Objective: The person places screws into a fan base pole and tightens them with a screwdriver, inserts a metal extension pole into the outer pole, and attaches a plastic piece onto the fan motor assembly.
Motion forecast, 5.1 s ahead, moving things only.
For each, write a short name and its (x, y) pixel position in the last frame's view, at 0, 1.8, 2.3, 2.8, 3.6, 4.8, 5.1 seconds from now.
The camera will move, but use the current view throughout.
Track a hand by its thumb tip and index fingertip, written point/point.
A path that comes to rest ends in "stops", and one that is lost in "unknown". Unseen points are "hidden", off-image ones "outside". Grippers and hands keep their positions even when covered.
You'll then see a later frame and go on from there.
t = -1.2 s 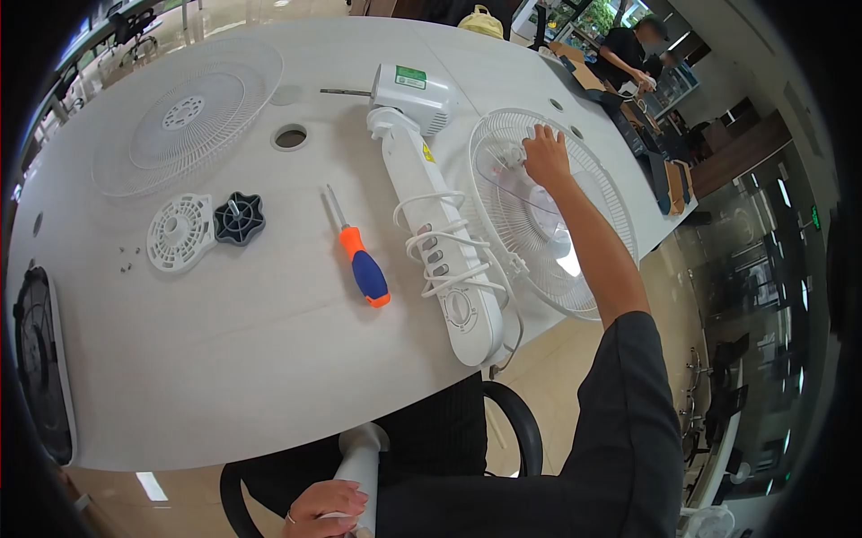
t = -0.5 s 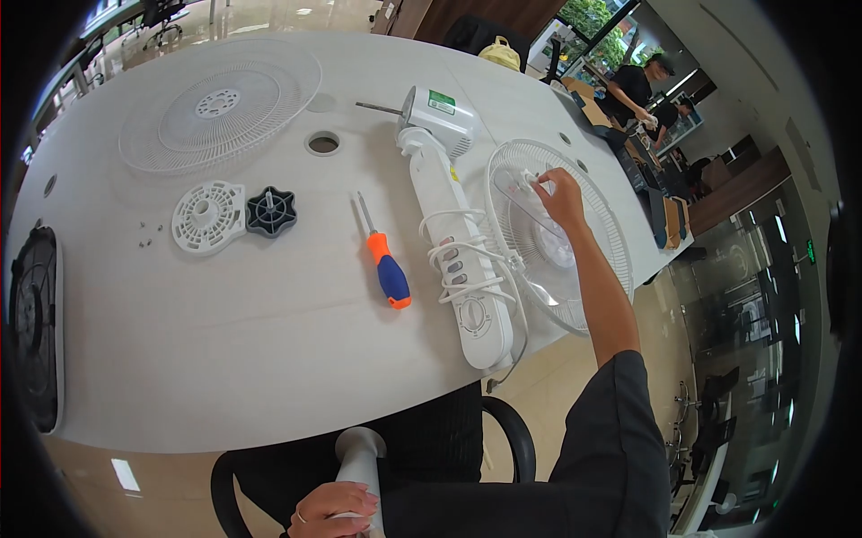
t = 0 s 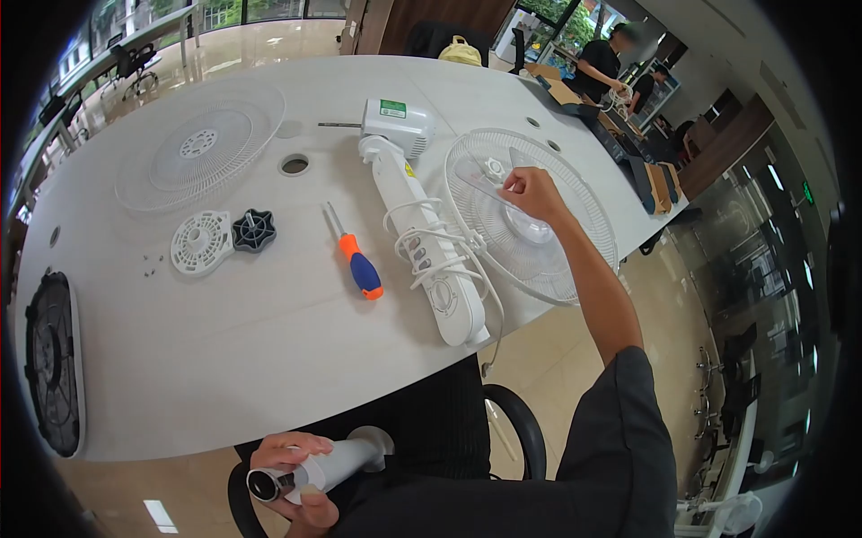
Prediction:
white fan pole with metal inner tube: (337, 461) hidden hidden hidden (397, 455) (399, 459) (393, 469)

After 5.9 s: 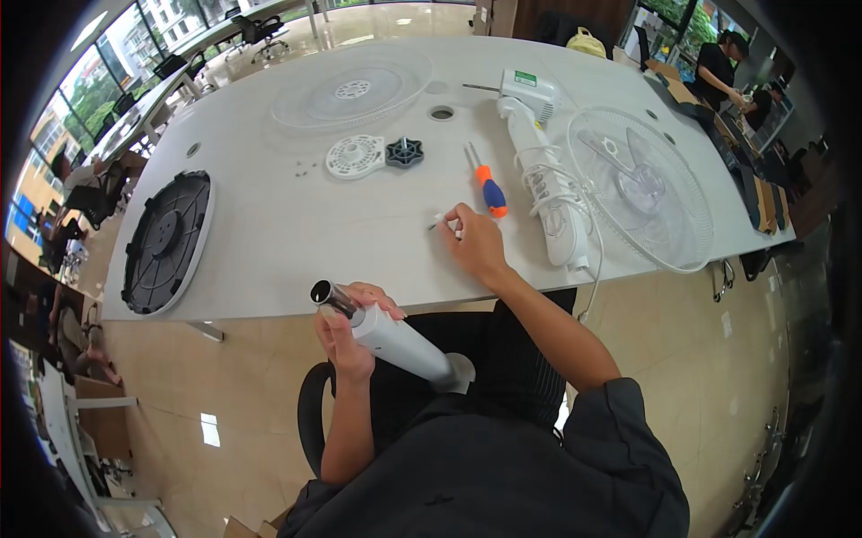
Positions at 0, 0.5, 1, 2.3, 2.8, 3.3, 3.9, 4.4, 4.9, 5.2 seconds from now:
white fan pole with metal inner tube: (401, 346) (386, 339) (398, 327) (461, 396) (461, 394) (452, 436) (436, 454) (416, 466) (448, 467) (450, 462)
white-headed thumb screw: hidden hidden (445, 217) (493, 370) (494, 354) (481, 397) (455, 418) (438, 425) (449, 419) (455, 415)
left hand: (329, 318)/(367, 302) (313, 307)/(345, 289) (332, 267)/(367, 260) (476, 359)/(453, 361) (464, 375)/(468, 336) (436, 420)/(422, 399) (392, 477)/(383, 432) (382, 472)/(362, 437) (405, 476)/(390, 440) (413, 462)/(400, 438)
right hand: (440, 228)/(451, 224) (439, 230)/(455, 215) (432, 226)/(440, 210) (498, 370)/(483, 363) (502, 356)/(483, 349) (475, 393)/(477, 381) (445, 422)/(450, 403) (433, 434)/(433, 412) (446, 429)/(464, 428) (463, 435)/(468, 426)

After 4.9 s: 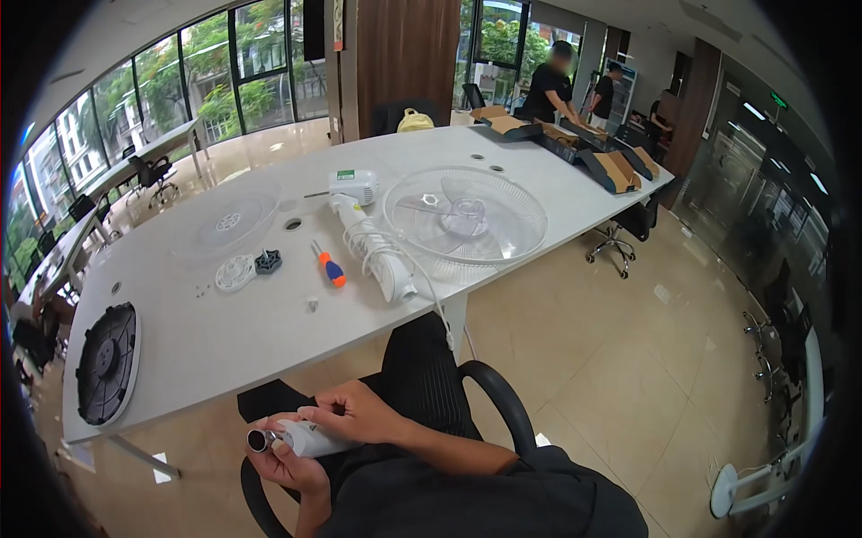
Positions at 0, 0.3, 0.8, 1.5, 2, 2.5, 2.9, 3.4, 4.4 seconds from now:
white fan pole with metal inner tube: (311, 438) (313, 436) (319, 424) (319, 425) (309, 408) (313, 411) (317, 420) (313, 416) (324, 419)
white-headed thumb screw: (309, 410) (312, 405) (317, 397) (322, 399) (323, 379) (327, 382) stops
left hand: (273, 441)/(263, 421) (281, 434)/(268, 417) (280, 412)/(270, 396) (279, 404)/(270, 387) (279, 370)/(276, 355) (286, 373)/(280, 360) (296, 381)/(288, 369) (289, 381)/(287, 374) (289, 384)/(290, 375)
right hand: (310, 418)/(329, 420) (316, 412)/(322, 409) (320, 408)/(325, 404) (327, 402)/(331, 401) (324, 368)/(325, 369) (329, 377)/(322, 370) (329, 371)/(324, 370) (331, 383)/(326, 369) (336, 381)/(326, 361)

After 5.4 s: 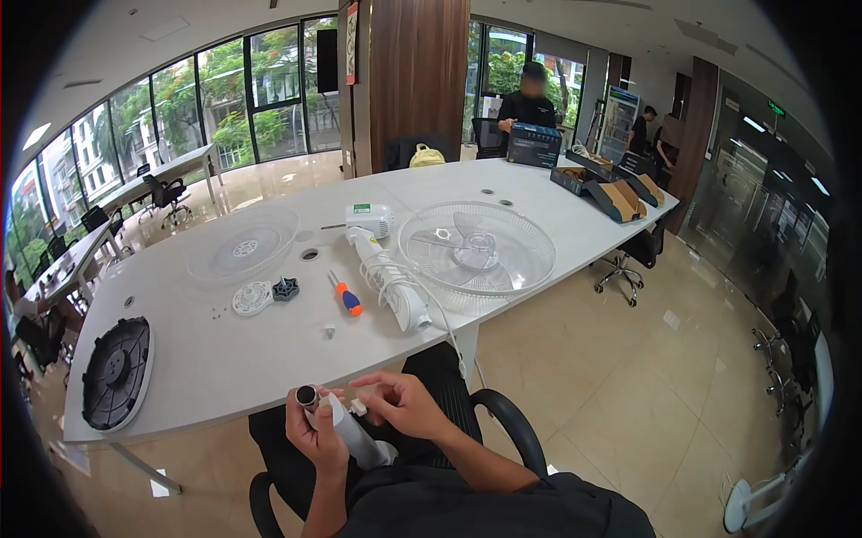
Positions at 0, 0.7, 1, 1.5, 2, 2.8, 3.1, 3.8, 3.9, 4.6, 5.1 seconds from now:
white fan pole with metal inner tube: (350, 430) (356, 437) (357, 439) (353, 438) (361, 436) (358, 438) (363, 438) (355, 439) (355, 440) (359, 436) (372, 440)
white-headed thumb screw: (357, 406) (363, 410) (366, 411) (362, 413) (366, 409) (361, 407) (369, 414) (363, 410) (360, 407) (356, 405) (374, 410)
left hand: (322, 402)/(322, 394) (330, 408)/(325, 397) (335, 409)/(329, 399) (332, 408)/(327, 399) (335, 408)/(332, 399) (333, 409)/(327, 398) (342, 411)/(331, 398) (341, 405)/(326, 387) (342, 405)/(325, 387) (334, 402)/(326, 386) (346, 404)/(333, 387)
right hand: (361, 404)/(354, 389) (371, 411)/(364, 394) (367, 407)/(359, 395) (369, 403)/(359, 395) (369, 410)/(360, 398) (364, 411)/(356, 399) (366, 406)/(360, 404) (364, 407)/(357, 389) (360, 407)/(353, 388) (357, 405)/(367, 415) (371, 425)/(370, 397)

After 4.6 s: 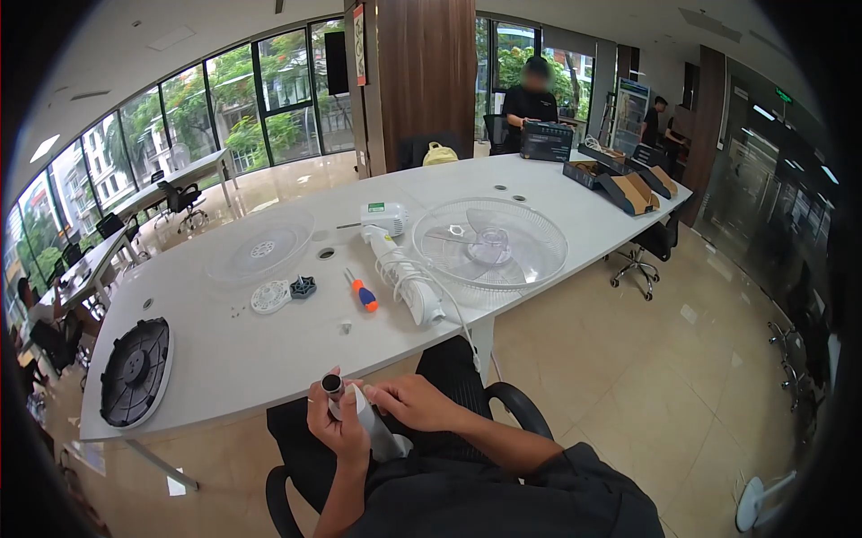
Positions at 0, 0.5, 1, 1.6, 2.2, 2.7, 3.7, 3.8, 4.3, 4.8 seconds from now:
white fan pole with metal inner tube: (372, 424) (383, 427) (371, 428) (376, 425) (344, 394) (358, 411) (350, 422) (351, 427) (331, 424) (355, 409)
white-headed thumb screw: (369, 394) (387, 399) (373, 399) (383, 403) (356, 386) (369, 389) (365, 403) (359, 407) (352, 408) (371, 395)
left hand: (347, 390)/(340, 375) (359, 392)/(347, 376) (345, 394)/(337, 380) (351, 397)/(343, 380) (323, 384)/(315, 369) (345, 381)/(331, 367) (341, 401)/(324, 385) (342, 406)/(325, 389) (344, 412)/(337, 400) (382, 405)/(349, 387)
right hand: (370, 394)/(380, 404) (384, 414)/(383, 387) (373, 397)/(382, 405) (381, 417)/(374, 389) (355, 395)/(363, 396) (366, 389)/(378, 400) (362, 403)/(374, 410) (359, 391)/(368, 398) (336, 323)/(347, 315) (339, 321)/(348, 308)

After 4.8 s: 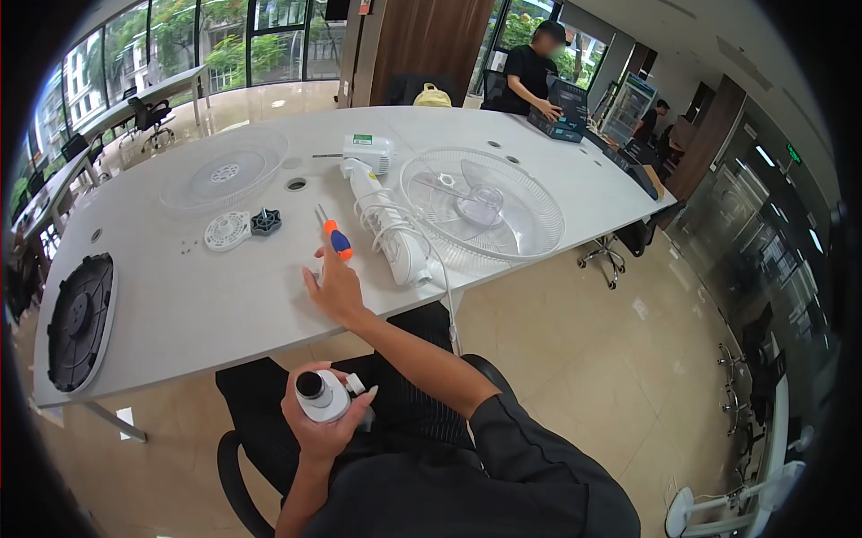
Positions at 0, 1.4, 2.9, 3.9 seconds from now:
white fan pole with metal inner tube: (333, 402) (251, 364) (210, 392) (429, 356)
white-headed thumb screw: (354, 385) (248, 339) hidden (274, 391)
left hand: (367, 398)/(326, 373) (255, 349)/(238, 339) (170, 424)/(150, 388) (301, 388)/(336, 375)
right hand: (308, 272)/(320, 257) (266, 214)/(263, 210) (301, 339)/(302, 332) (612, 360)/(594, 245)

